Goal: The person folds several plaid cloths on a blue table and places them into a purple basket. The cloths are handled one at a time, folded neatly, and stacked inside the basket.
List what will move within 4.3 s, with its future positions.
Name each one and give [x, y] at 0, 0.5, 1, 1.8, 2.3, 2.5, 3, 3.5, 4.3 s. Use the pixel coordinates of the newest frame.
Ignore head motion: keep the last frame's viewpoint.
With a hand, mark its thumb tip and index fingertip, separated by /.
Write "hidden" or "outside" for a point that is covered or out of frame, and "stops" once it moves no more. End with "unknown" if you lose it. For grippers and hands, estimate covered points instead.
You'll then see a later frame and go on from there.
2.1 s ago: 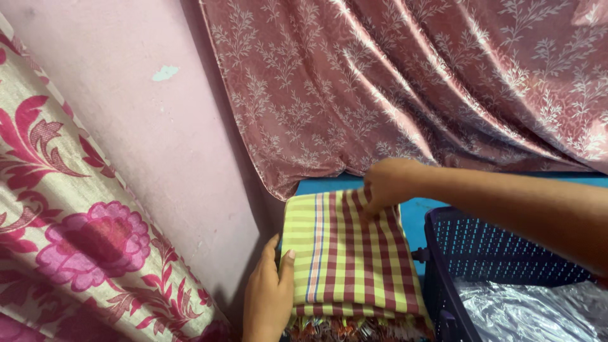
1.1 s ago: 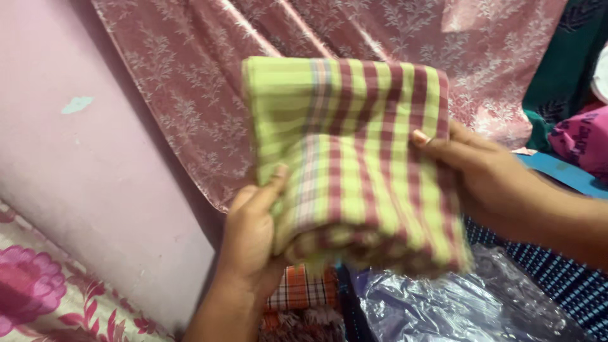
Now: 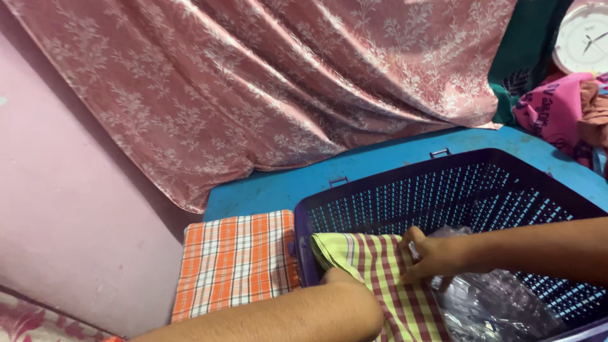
green and maroon checked cloth: [385, 290] [407, 299] [403, 305] [405, 279] stops
orange plaid cloth: [237, 268] [237, 268] [237, 268] [237, 268] [237, 268] [237, 268] [237, 268] [243, 292] [242, 295]
left hand: [353, 337]/[351, 325] outside/[355, 337] [348, 245]/[348, 225] [240, 251]/[237, 228] [242, 252]/[245, 238] [250, 260]/[240, 232] [214, 271]/[186, 246] [210, 269]/[210, 257] [193, 294]/[203, 270]
right hand: [404, 281]/[405, 246] [429, 277]/[413, 238] [436, 303]/[376, 253] [403, 327]/[338, 285] [382, 325]/[353, 308] outside/[354, 319] [344, 253]/[356, 240] [240, 281]/[234, 223] [232, 272]/[226, 229]

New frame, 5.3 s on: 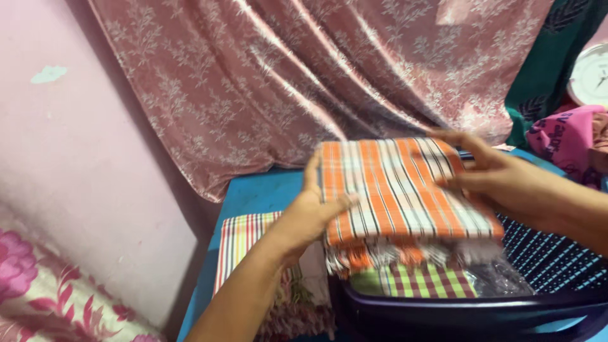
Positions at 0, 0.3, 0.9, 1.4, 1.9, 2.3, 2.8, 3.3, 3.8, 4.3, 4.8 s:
orange plaid cloth: [404, 199] [436, 251] [411, 276] [416, 280] stops
white cloth with multicolour stripes: [261, 256] [261, 256] [261, 256] [261, 256] [261, 256] [261, 256] [261, 256] [261, 256] [268, 257] [224, 217] [399, 172]
left hand: [356, 194]/[312, 153] [403, 250]/[392, 206] [357, 295]/[345, 291] [382, 212]/[374, 197] [275, 225]/[279, 217] [279, 228]/[280, 224] [280, 227]/[281, 214] [257, 229]/[228, 201] [251, 234]/[233, 210] [166, 219]/[136, 184] [332, 139]/[289, 79]
right hand: [445, 183]/[437, 146] [470, 250]/[457, 222] [460, 280]/[435, 232] [431, 288]/[378, 233] [377, 285]/[349, 226] [386, 281]/[367, 287] [377, 270]/[347, 237] [404, 286]/[353, 245] [296, 234]/[299, 208] [272, 197]/[285, 124] [437, 137]/[425, 141]

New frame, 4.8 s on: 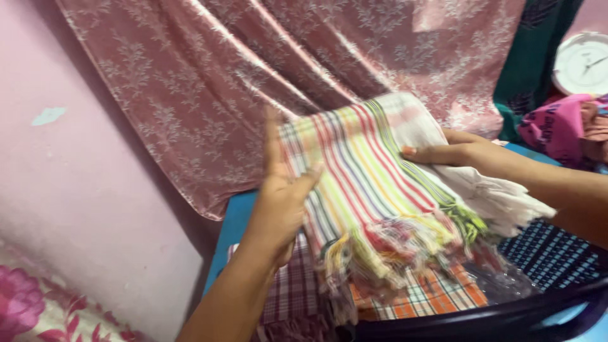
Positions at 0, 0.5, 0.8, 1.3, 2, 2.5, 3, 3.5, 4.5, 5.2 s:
white cloth with multicolour stripes: [380, 190] [432, 255] [420, 264] [417, 265] [402, 271] stops
purple and white plaid cloth: [285, 285] [285, 285] [285, 285] [285, 285] [285, 285] [285, 285] [273, 287] [272, 286] [259, 287] [355, 121]
left hand: [313, 167]/[268, 116] [392, 240]/[392, 206] [359, 253]/[380, 219] [366, 265]/[369, 241] [367, 202]/[363, 201] [259, 267]/[236, 281] [252, 268]/[251, 271] [254, 269]/[231, 256] [237, 272]/[241, 266] [300, 103]/[290, 79]
right hand: [412, 154]/[404, 156] [450, 236]/[461, 243] [440, 249]/[448, 243] [443, 261]/[452, 239] [453, 317]/[379, 261] [311, 240]/[308, 233] [301, 260]/[290, 233] [269, 254]/[258, 231] [335, 248]/[344, 241] [413, 109]/[384, 129]

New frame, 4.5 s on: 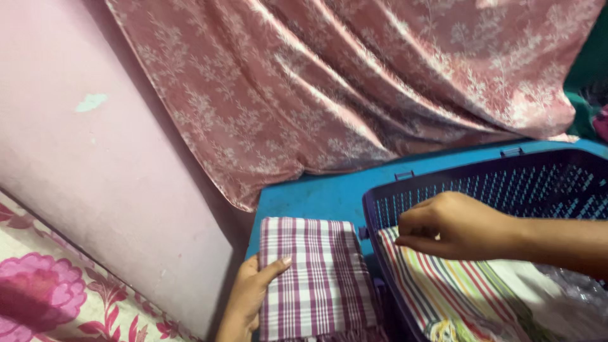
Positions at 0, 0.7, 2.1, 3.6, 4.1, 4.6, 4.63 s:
purple and white plaid cloth: [313, 280] [428, 118] [465, 273] stops
pink and white checked cloth: hidden [330, 281] [330, 281] [455, 243] [444, 258] [441, 252] [441, 252]
left hand: [286, 261]/[288, 253] [397, 84]/[376, 54] [288, 255]/[269, 276] [411, 214]/[393, 180] [428, 260]/[407, 206] [460, 280]/[404, 229] [459, 270]/[402, 226]
right hand: [400, 247]/[409, 240] [522, 92]/[466, 115] [411, 306]/[387, 224] [486, 201]/[479, 188] [461, 236]/[479, 184] [492, 277]/[462, 228] [516, 266]/[485, 221]

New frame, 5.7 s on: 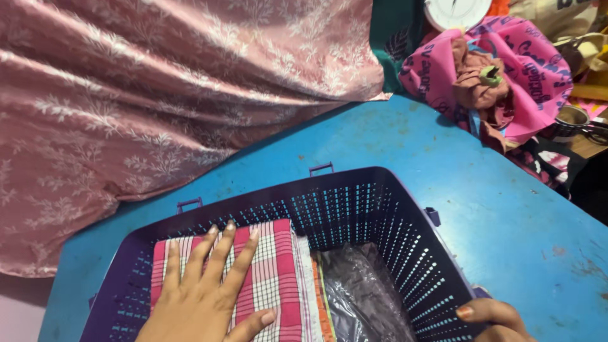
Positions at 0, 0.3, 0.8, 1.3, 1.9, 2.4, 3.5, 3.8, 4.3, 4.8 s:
pink and white checked cloth: [233, 290] [233, 290] [233, 290] [259, 313] [272, 293] [261, 303] outside outside outside outside
purple plastic basket: [290, 276] [308, 275] [311, 325] outside outside outside outside outside stops
left hand: [270, 315]/[252, 234] [278, 306]/[254, 225] [192, 330]/[169, 271] outside/[86, 306] outside/[74, 319] outside/[78, 318] outside/[61, 334] outside outside [158, 253]/[165, 252]
right hand: [482, 333]/outside [511, 301]/[506, 303] [399, 198]/[394, 191] [260, 281]/[300, 270] [279, 279]/[315, 268] [246, 280]/[290, 239] outside/[55, 188] outside outside [173, 260]/[157, 245]

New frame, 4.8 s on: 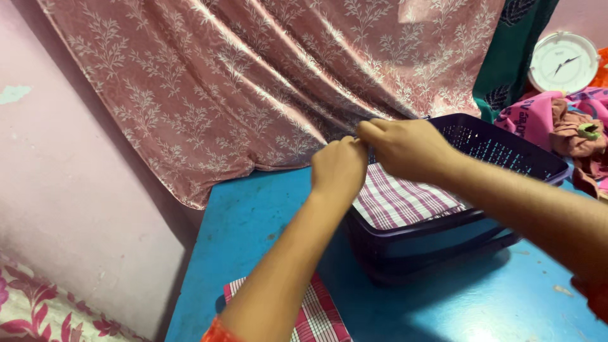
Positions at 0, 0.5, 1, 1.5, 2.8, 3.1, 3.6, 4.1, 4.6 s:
white cloth with multicolour stripes: hidden hidden hidden [393, 197] [393, 197] [393, 197] [401, 198] [402, 119] [281, 306]
purple and white plaid cloth: [404, 199] [405, 196] [402, 190] [402, 106] [287, 285] stops
left hand: [358, 151]/[356, 155] [389, 184]/[353, 173] [386, 169]/[353, 144] [376, 111]/[341, 15] [310, 166]/[308, 158] [376, 164]/[377, 157] [375, 201]/[369, 191] [391, 108]/[365, 90] [270, 267]/[257, 244]
right hand: [376, 148]/[371, 138] [400, 178]/[418, 159] [401, 175]/[416, 165] [436, 119]/[420, 96] [448, 196]/[462, 190] [418, 182]/[431, 178] [410, 191]/[418, 177] [428, 112]/[425, 115] [323, 296]/[324, 237]

